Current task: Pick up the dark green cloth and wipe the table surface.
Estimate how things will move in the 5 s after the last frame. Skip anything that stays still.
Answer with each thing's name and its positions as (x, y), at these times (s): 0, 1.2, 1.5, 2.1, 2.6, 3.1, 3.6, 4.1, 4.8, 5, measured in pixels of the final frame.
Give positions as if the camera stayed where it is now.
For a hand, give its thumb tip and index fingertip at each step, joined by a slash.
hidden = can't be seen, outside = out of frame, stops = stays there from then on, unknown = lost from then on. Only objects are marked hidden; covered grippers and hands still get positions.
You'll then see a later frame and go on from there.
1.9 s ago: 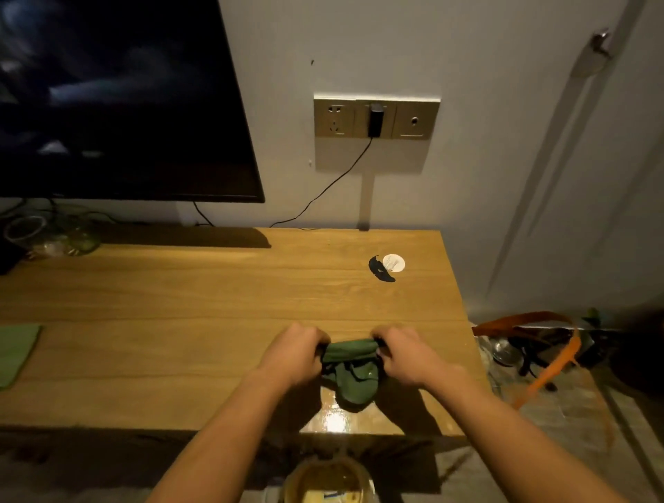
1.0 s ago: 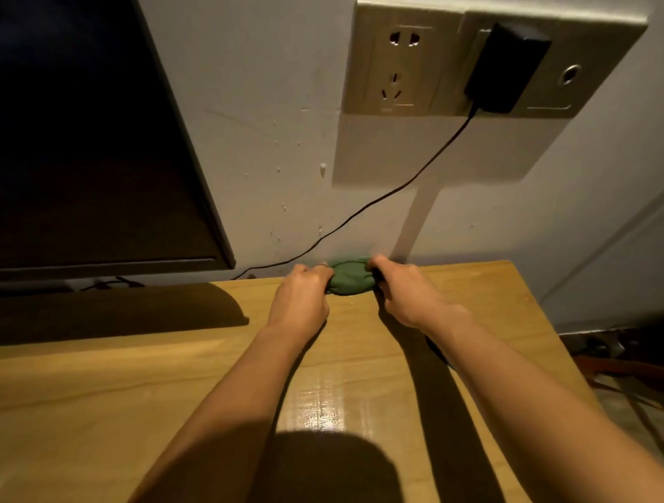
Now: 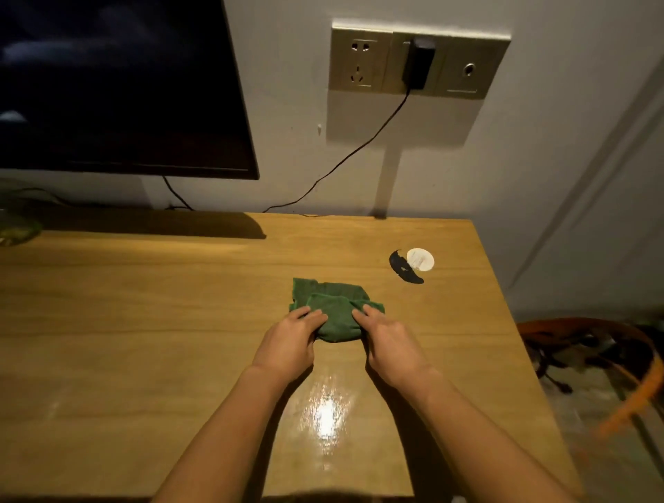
dark green cloth: (336, 308) (433, 481) (430, 393) (496, 399) (437, 477) outside outside outside outside outside
left hand: (310, 332)/(326, 308) outside/(415, 470) (414, 428)/(429, 396) (486, 428)/(505, 396) outside/(445, 480) outside outside outside outside outside
right hand: (372, 339)/(354, 304) (481, 498)/(457, 462) (487, 424)/(464, 394) (548, 446)/(532, 400) outside/(472, 483) outside outside outside outside outside

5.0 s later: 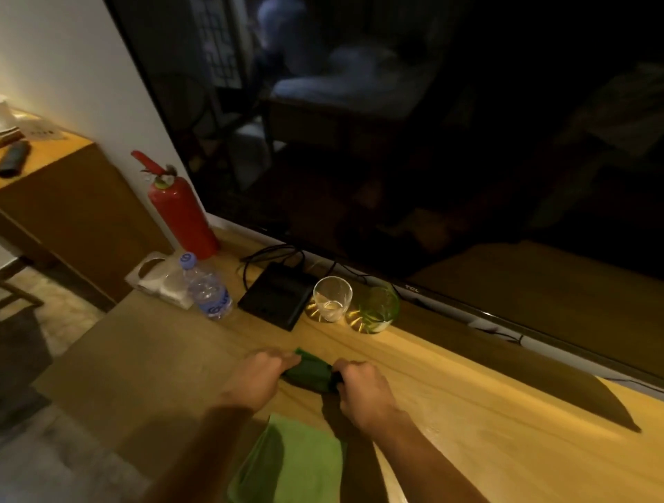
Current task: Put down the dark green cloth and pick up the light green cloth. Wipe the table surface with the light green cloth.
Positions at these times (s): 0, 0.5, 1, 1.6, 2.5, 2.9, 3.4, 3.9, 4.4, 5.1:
dark green cloth: (311, 372) (323, 384) stops
light green cloth: (290, 465) (281, 485) outside outside (595, 491) (587, 395) (603, 498) outside outside (649, 436)
left hand: (279, 369)/(304, 350) (275, 457)/(281, 439) outside outside outside/(598, 464) (597, 410)/(582, 381) outside/(610, 476) outside outside (661, 449)/(657, 416)
right hand: (340, 385)/(333, 370) (287, 482)/(304, 433) outside outside outside/(627, 476) (598, 411)/(592, 385) outside/(635, 482) outside outside outside

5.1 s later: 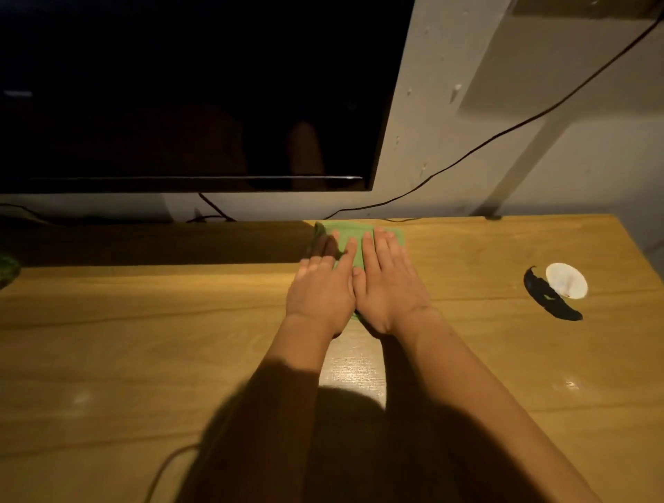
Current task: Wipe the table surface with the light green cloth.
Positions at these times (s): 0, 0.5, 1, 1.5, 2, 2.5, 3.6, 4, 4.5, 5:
light green cloth: (356, 259) (357, 283) outside outside (406, 316) (400, 248) outside (479, 359) (446, 239) (491, 374)
left hand: (354, 267)/(352, 235) (356, 292)/(354, 257) outside outside (405, 325)/(398, 284) (399, 252)/(393, 222) outside (481, 370)/(469, 324) (450, 244)/(441, 217) (494, 388)/(481, 342)
right hand: (358, 265)/(369, 231) (361, 290)/(371, 254) outside outside (414, 320)/(420, 279) (405, 251)/(410, 219) outside (487, 363)/(490, 317) (454, 240)/(457, 213) (502, 382)/(500, 334)

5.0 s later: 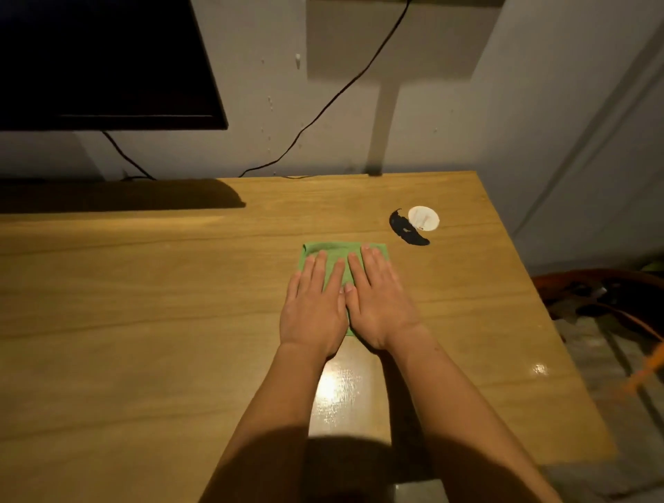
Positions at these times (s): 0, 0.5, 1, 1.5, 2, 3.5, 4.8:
light green cloth: (343, 279) (411, 465) (387, 313) (362, 191) (363, 213) (419, 228) (449, 310)
left hand: (341, 286)/(337, 256) (413, 481)/(400, 424) (384, 321)/(377, 285) (361, 194)/(355, 174) (360, 217)/(355, 195) (418, 235)/(411, 209) (451, 319)/(442, 284)
right hand: (349, 282)/(355, 251) (418, 478)/(422, 415) (393, 316)/(396, 279) (367, 192)/(369, 171) (368, 214)/(370, 190) (424, 232)/(427, 205) (458, 315)/(456, 278)

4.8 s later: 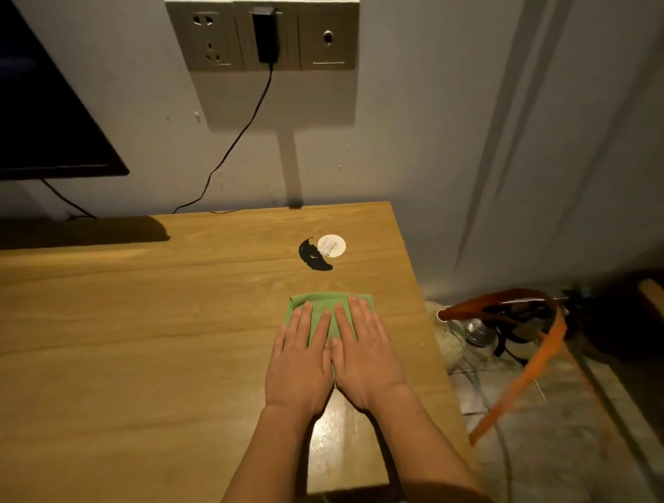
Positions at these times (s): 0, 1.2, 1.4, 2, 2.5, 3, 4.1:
light green cloth: (330, 330) (363, 236) (363, 216) (371, 235) (403, 363) (415, 449) outside
left hand: (328, 339)/(325, 306) (363, 238)/(357, 217) (363, 216)/(358, 199) (371, 237)/(367, 218) (403, 374)/(396, 336) (408, 495)/(405, 428) outside
right hand: (336, 335)/(341, 300) (368, 236)/(371, 215) (367, 215)/(370, 197) (376, 236)/(379, 217) (411, 371)/(413, 333) (408, 475)/(419, 405) outside

